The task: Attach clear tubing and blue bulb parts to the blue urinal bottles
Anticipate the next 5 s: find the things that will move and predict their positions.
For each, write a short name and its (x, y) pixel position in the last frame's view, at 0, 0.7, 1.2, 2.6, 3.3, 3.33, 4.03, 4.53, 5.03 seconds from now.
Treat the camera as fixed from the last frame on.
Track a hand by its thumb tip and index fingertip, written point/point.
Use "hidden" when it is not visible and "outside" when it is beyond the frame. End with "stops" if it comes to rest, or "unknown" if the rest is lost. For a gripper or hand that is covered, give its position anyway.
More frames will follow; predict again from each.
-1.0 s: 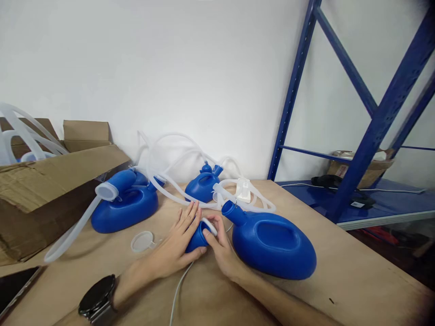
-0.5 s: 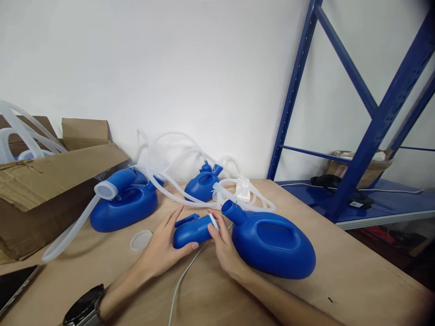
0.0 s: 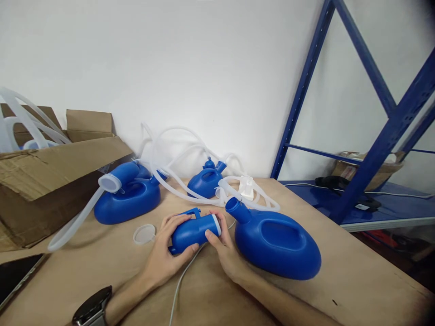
blue bulb part with white rim: (194, 233) (169, 205) (167, 212) stops
white plastic ring: hidden (187, 225) (187, 225) (233, 203) (239, 211) (239, 212) (235, 219) (237, 216) (237, 207)
blue urinal bottle with open neck: (277, 244) (277, 244) (277, 244) (274, 243) (283, 256) (282, 256) (279, 259) (283, 259) (275, 245)
left hand: (195, 240)/(193, 217) (176, 213)/(169, 195) (170, 215)/(170, 201) (239, 212)/(238, 195) (252, 227)/(247, 218) (252, 228)/(247, 218) (242, 186)/(253, 190) (246, 196)/(245, 179) (157, 229)/(150, 213)
right hand: (208, 227)/(208, 212) (196, 237)/(204, 207) (187, 259)/(182, 240) (249, 190)/(247, 192) (254, 224)/(255, 223) (254, 224)/(256, 223) (251, 230)/(247, 225) (251, 227)/(247, 227) (234, 188)/(233, 179)

